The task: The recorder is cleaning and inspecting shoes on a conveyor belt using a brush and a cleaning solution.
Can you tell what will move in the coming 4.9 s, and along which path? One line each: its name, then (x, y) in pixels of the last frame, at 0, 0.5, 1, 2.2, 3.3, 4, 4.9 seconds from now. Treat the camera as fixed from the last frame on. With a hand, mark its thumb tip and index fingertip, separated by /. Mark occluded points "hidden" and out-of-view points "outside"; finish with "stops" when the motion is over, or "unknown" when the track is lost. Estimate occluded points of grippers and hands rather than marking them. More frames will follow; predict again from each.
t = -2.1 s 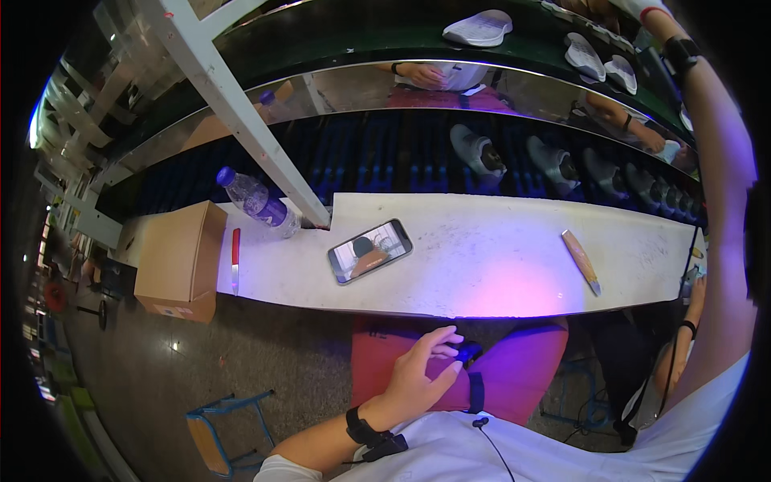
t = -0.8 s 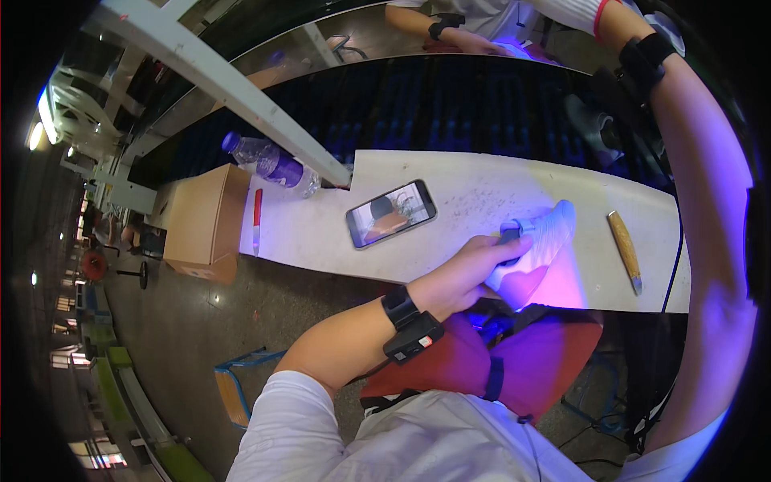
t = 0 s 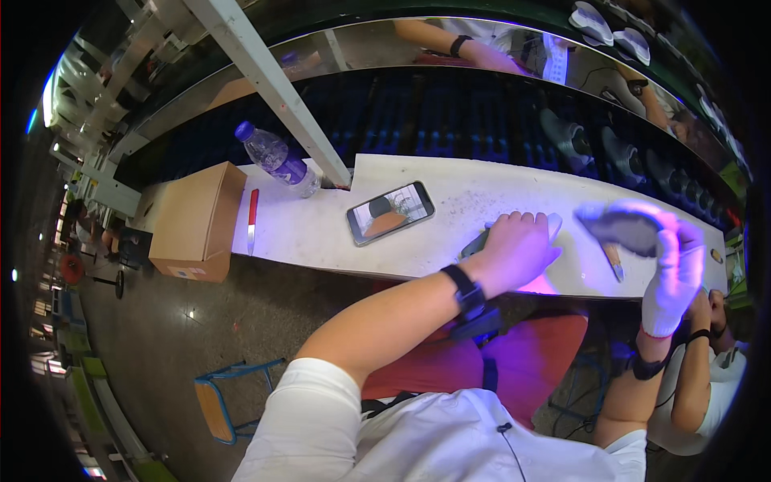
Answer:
light blue sneaker upper: (520, 241) (552, 247) (557, 257) (595, 261) (499, 256) (558, 272) (588, 266)
white shoe sole: (626, 229) (596, 281) (561, 303) (541, 325) (467, 309) (551, 322) (565, 325)
left hand: (548, 255)/(534, 231) (552, 273)/(549, 231) (537, 313)/(540, 297) (534, 326)/(533, 296) (458, 318)/(444, 260) (520, 332)/(531, 291) (554, 338)/(547, 312)
right hand: (666, 233)/(663, 223) (626, 304)/(618, 285) (573, 312)/(574, 298) (513, 344)/(540, 316) (476, 303)/(486, 298) (543, 365)/(572, 303) (559, 344)/(586, 317)

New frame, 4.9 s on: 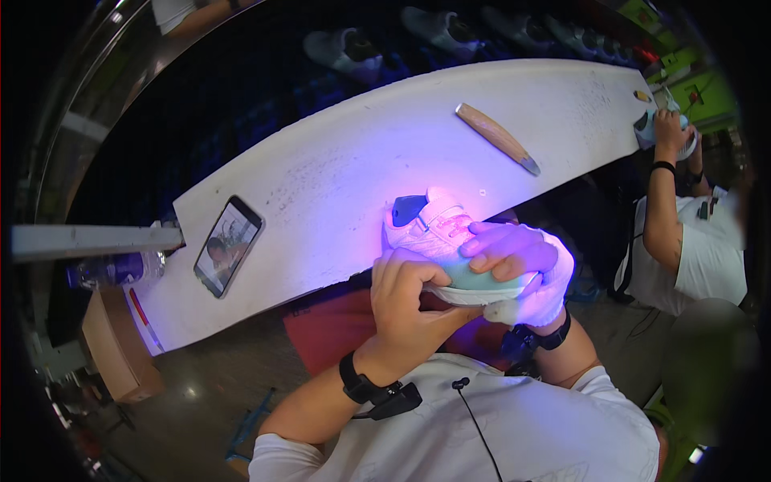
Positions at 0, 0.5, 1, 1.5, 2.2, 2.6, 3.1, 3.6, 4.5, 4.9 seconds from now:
light blue sneaker upper: (452, 243) (464, 219) (394, 228) (343, 218) (496, 259) (385, 269) (373, 271) hidden hidden hidden
light blue sneaker upper: (343, 54) (343, 54) (343, 54) (343, 54) (343, 54) (343, 54) (343, 54) (343, 54) (302, 65) (316, 79)
white shoe sole: (472, 293) (483, 245) (450, 212) (366, 199) (509, 247) (410, 300) (408, 296) hidden hidden hidden
left hand: (471, 297)/(443, 280) (442, 257)/(434, 234) (428, 273)/(392, 186) (379, 246)/(329, 200) (484, 287)/(464, 231) (384, 331)/(367, 264) (378, 320)/(341, 273) (380, 334)/(343, 290) (333, 105)/(303, 93) (318, 71)/(319, 79)
right hand: (474, 317)/(496, 277) (503, 253)/(501, 213) (444, 270)/(419, 156) (352, 158)/(334, 164) (513, 279)/(477, 201) (427, 292)/(424, 211) (425, 266)/(413, 239) unknown

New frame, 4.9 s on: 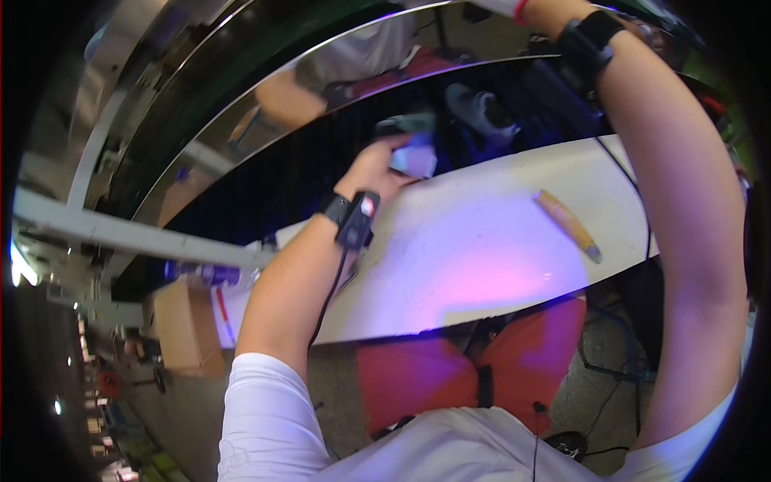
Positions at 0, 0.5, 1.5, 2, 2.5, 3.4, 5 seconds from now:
light blue sneaker upper: (407, 145) (437, 258) (461, 335) (462, 359) (448, 352) (397, 342) (531, 313)
white shoe sole: hidden (398, 10) (476, 376) (471, 403) (455, 401) (407, 376) (539, 350)
left hand: (409, 135)/(411, 139) (413, 270)/(408, 242) (454, 367)/(449, 358) (469, 413)/(440, 391) (437, 412)/(435, 379) (404, 384)/(374, 322) (514, 352)/(503, 330)
right hand: outside (495, 43)/(474, 13) (491, 379)/(504, 359) (470, 411)/(500, 386) (450, 399)/(474, 376) (422, 366)/(432, 350) (555, 366)/(569, 330)

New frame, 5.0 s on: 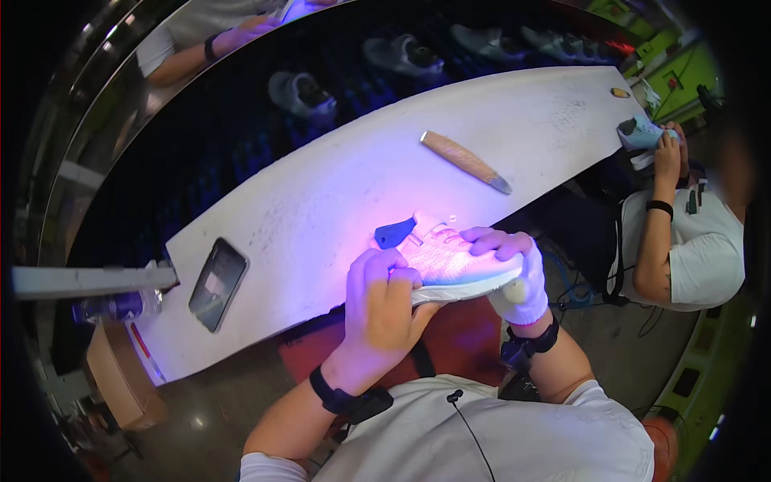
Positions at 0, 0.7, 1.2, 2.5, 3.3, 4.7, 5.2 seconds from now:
light blue sneaker upper: (443, 253) (367, 252) (315, 262) (347, 291) hidden hidden hidden
light blue sneaker upper: (301, 96) (301, 96) (301, 96) (301, 96) (301, 96) (318, 245) (293, 252)
white shoe sole: (464, 289) (414, 239) (370, 223) (376, 312) hidden hidden hidden
white shoe sole: hidden hidden hidden hidden outside hidden (461, 244)
left hand: (438, 302)/(418, 280) (394, 300)/(371, 212) (357, 294)/(312, 240) (359, 344)/(323, 290) (367, 371)/(323, 329) (329, 203)/(350, 208) (390, 196)/(366, 185)
right hand: (488, 303)/(491, 262) (465, 207)/(428, 197) (380, 154)/(360, 175) (391, 313)/(387, 240) unknown

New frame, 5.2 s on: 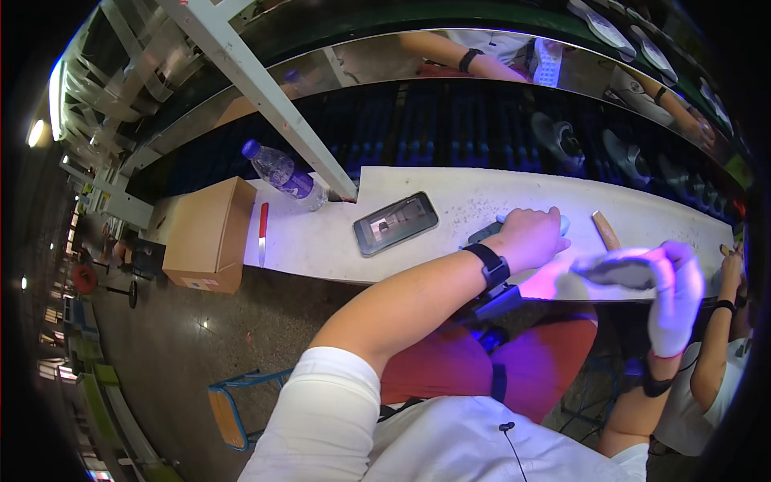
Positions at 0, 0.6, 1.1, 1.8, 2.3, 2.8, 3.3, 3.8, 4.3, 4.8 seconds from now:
light blue sneaker upper: (512, 231) (557, 271) (548, 291) (531, 284) (493, 287) (475, 291) (559, 298) (556, 292) (586, 298) (574, 288)
white shoe sole: (620, 270) (571, 305) (554, 328) (524, 326) (484, 326) (476, 322) (559, 328) (565, 334) (596, 323) (585, 312)
left hand: (561, 242)/(546, 226) (543, 295)/(543, 280) (537, 350)/(518, 322) (506, 311)/(506, 292) (472, 339)/(477, 300) (465, 333)/(453, 269) (529, 343)/(541, 306) (553, 348)/(540, 331) (561, 330)/(565, 304) (550, 309)/(569, 265)
right hand: (657, 258)/(654, 254) (573, 323)/(582, 311) (541, 341)/(565, 329) (506, 333)/(532, 315) (490, 325)/(517, 304) (476, 324)/(494, 313) (546, 364)/(580, 307) (542, 366)/(569, 310) (596, 338)/(608, 314) (612, 312)/(606, 300)

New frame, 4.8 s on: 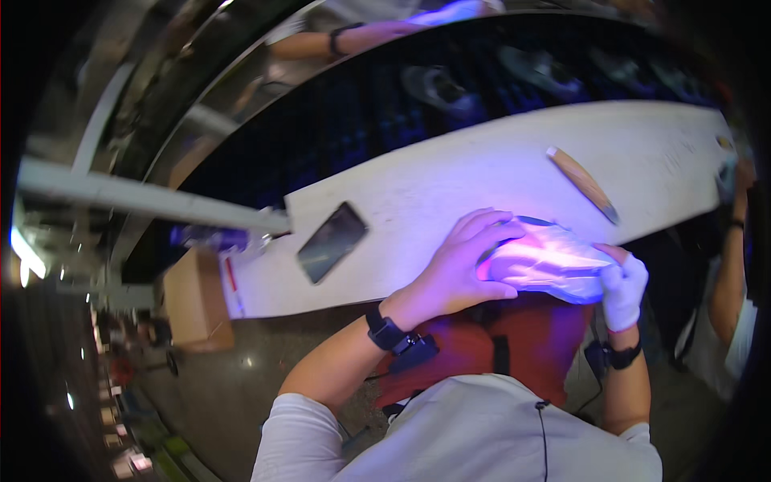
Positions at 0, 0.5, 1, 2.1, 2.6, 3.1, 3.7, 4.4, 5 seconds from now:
light blue sneaker upper: (540, 253) (482, 259) (482, 261) (449, 247) (458, 214) (547, 291) (450, 274) (478, 262) (477, 264)
white shoe sole: (554, 286) (523, 251) (523, 250) (503, 231) (479, 205) (562, 284) (471, 295) (499, 287) (508, 286)
left hand: (514, 286)/(520, 232) (503, 303)/(481, 222) (502, 306)/(473, 233) (475, 288)/(448, 226) (481, 243)/(451, 194) (540, 308)/(521, 266) (450, 315)/(429, 276) (467, 304)/(453, 276) (476, 299)/(456, 275)
right hand: (598, 265)/(590, 247) (495, 301)/(491, 207) (498, 287)/(490, 228) (541, 185)/(508, 185) (456, 178)/(449, 178) (568, 304)/(522, 256) (481, 312)/(489, 239) (504, 312)/(500, 231) (491, 299)/(489, 245)

